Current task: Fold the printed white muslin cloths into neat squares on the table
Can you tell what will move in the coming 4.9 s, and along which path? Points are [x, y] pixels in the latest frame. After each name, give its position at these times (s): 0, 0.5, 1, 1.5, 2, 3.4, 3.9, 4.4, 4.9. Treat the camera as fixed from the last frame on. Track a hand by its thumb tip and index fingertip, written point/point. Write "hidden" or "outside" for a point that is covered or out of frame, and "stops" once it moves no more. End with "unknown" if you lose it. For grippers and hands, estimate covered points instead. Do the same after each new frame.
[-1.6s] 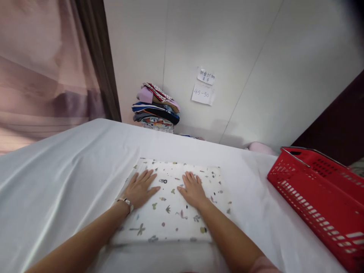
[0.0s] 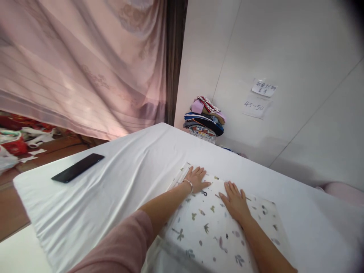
printed white muslin cloth: [219, 221] [210, 225] stops
left hand: [211, 183]/[206, 172] [201, 174]/[196, 167] [197, 171]/[196, 168] [191, 169]/[191, 168] stops

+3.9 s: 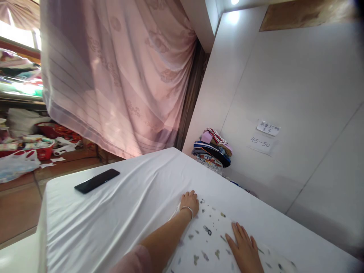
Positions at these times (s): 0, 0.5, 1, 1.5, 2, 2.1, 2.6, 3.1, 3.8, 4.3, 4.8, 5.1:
printed white muslin cloth: [221, 252] [221, 252] [221, 252] [221, 252] [221, 252] [222, 257] [219, 254] [211, 245] [190, 217] [187, 212] [193, 206] [195, 208]

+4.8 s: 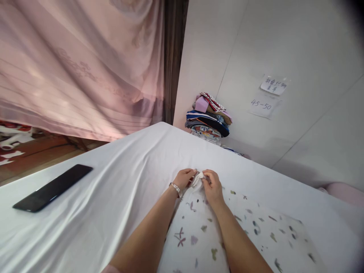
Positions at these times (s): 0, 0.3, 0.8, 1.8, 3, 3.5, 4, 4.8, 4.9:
printed white muslin cloth: [219, 237] [222, 237] [225, 236] [222, 237] [224, 237] [222, 236] [225, 239] stops
left hand: [198, 171]/[198, 176] [197, 179]/[195, 181] [202, 177]/[202, 178] [201, 176]/[200, 178] [204, 178]/[206, 179] [202, 173]/[202, 177] [204, 175]/[206, 178] [196, 178]/[196, 176] [200, 176]/[199, 173]
right hand: [205, 179]/[203, 175] [205, 182]/[202, 178] [208, 179]/[204, 174] [210, 180]/[207, 177] [211, 179]/[207, 176] [210, 179]/[206, 177] [209, 179]/[206, 170] [212, 188]/[206, 180] [212, 187]/[206, 178]

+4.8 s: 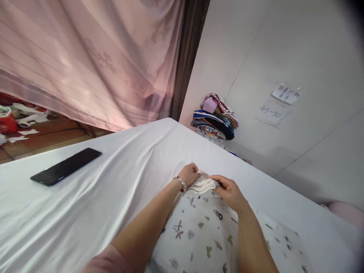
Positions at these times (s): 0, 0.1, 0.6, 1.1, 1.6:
printed white muslin cloth: [222, 235] [223, 235] [224, 234] [226, 239] [236, 249]
left hand: [198, 176]/[197, 174] [202, 174]/[200, 171] [209, 170]/[210, 170] [216, 178]/[213, 165] [227, 213]/[237, 187]
right hand: [213, 187]/[208, 179] [213, 186]/[208, 176] [216, 178]/[212, 170] [215, 177]/[212, 166] [227, 200]/[222, 191]

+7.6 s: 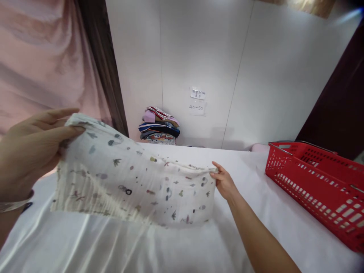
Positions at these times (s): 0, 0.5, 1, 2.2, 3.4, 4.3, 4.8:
printed white muslin cloth: [139, 182] [177, 159] [188, 205] [188, 202] [185, 197] [190, 197] [190, 196]
right hand: [211, 174]/[213, 162] [286, 142]/[314, 122] [224, 167]/[227, 161] [203, 169]/[201, 170] [191, 174]/[191, 168] [213, 180]/[215, 173] [215, 192]/[216, 184]

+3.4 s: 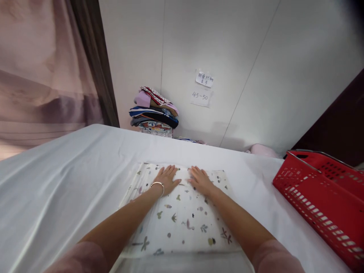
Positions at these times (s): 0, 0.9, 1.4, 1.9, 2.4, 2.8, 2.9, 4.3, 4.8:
printed white muslin cloth: [179, 206] [184, 205] [185, 207] [186, 204] [195, 205] [195, 210] stops
left hand: [180, 180]/[177, 169] [155, 188]/[151, 175] [134, 203]/[131, 188] [116, 232]/[109, 220] [115, 230]/[112, 222] unknown
right hand: [190, 180]/[190, 170] [215, 188]/[216, 179] [217, 206]/[217, 193] [211, 224]/[211, 209] outside/[144, 249] [117, 259]/[112, 240] [115, 258]/[110, 240] [119, 262]/[107, 253] [116, 262]/[105, 255]

